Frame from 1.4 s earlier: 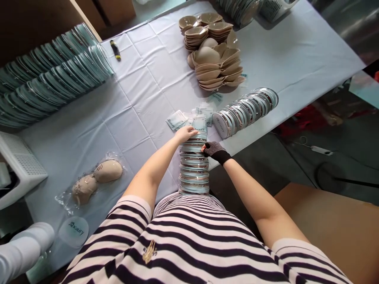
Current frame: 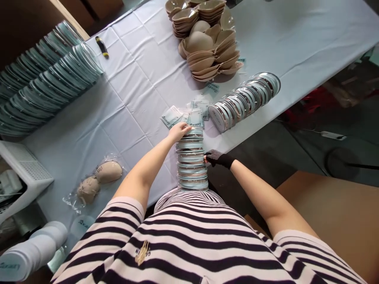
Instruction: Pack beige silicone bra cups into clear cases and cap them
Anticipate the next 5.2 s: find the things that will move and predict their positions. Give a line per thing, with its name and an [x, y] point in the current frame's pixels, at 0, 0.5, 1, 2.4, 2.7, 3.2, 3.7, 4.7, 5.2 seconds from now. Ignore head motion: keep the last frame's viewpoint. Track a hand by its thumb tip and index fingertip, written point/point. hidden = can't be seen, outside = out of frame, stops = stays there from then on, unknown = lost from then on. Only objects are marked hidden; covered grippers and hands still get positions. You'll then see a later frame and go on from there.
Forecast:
stack of clear cases with bra cups: [192, 159] [190, 158] [190, 157] [190, 151] [189, 149] [189, 149] [187, 150] [183, 158] [175, 155]
left hand: [190, 128]/[189, 129] [187, 128]/[187, 123] [186, 130]/[185, 125] [183, 175]/[184, 165] [193, 185]/[180, 165] [193, 182]/[180, 164] [191, 178]/[167, 170] [175, 177]/[178, 174] [157, 168]/[158, 160]
right hand: [204, 157]/[205, 162] [192, 152]/[193, 155] [203, 170]/[202, 170] [199, 178]/[197, 176] [195, 181]/[197, 181] [193, 181]/[196, 184] [185, 176]/[180, 171] [192, 127]/[194, 128] [199, 160]/[191, 144]

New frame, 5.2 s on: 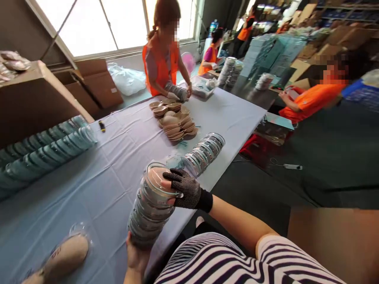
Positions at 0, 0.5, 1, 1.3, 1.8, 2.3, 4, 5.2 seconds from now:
stack of clear cases with bra cups: [152, 205] [246, 140] [246, 127] [251, 114] [256, 90] [254, 79] stops
stack of clear cases with bra cups: [203, 155] [203, 155] [203, 155] [203, 155] [203, 155] [203, 155] [235, 135] [233, 127]
left hand: [133, 229]/[135, 220] [222, 149]/[229, 153] [236, 134]/[238, 135] [239, 127]/[240, 127] [235, 141]/[234, 142] [229, 150]/[227, 151] unknown
right hand: [169, 202]/[162, 188] [276, 144]/[276, 130] [258, 126]/[256, 119] [263, 111]/[263, 103] [263, 87]/[262, 83] [256, 78]/[258, 73] [223, 120]/[222, 119] [230, 126]/[231, 125]

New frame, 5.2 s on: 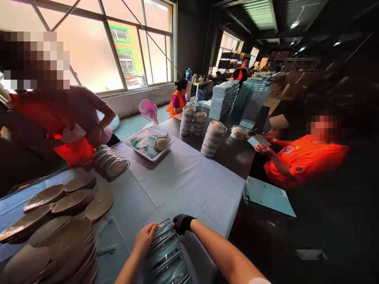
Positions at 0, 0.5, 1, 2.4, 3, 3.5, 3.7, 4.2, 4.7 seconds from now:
stack of clear cases with bra cups: [168, 254] outside outside outside [159, 276] outside outside [161, 272] [161, 274]
left hand: [155, 225]/[159, 229] [158, 225]/[156, 232] [160, 223]/[162, 221] [159, 224]/[158, 219] [160, 226]/[157, 228] [159, 227]/[154, 215] [160, 232]/[153, 219] [160, 232]/[155, 224] [160, 232]/[155, 223]
right hand: [174, 230]/[175, 230] [161, 230]/[162, 232] [154, 239]/[157, 236] [157, 248]/[160, 242] [184, 264]/[188, 273] [152, 271]/[159, 274] [193, 270]/[191, 270] outside outside

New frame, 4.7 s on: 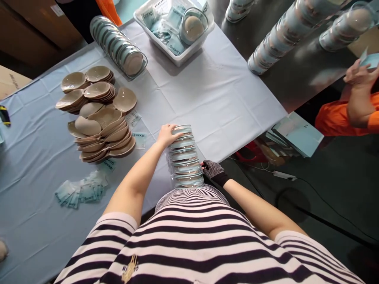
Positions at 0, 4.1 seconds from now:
stack of clear cases with bra cups: [185, 157] [183, 142]
left hand: [182, 134]/[178, 127] [187, 172]/[166, 163]
right hand: [202, 167]/[200, 166] [160, 167]/[164, 165]

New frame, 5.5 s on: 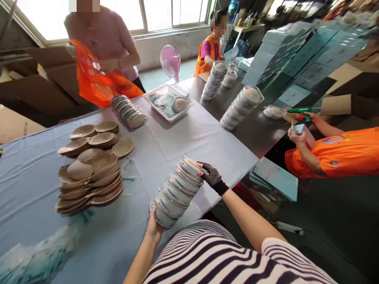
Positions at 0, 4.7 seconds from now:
bunch of small teal and clear packets: [36, 259] [87, 232]
right hand: [197, 171]/[196, 165] [100, 239]/[103, 220]

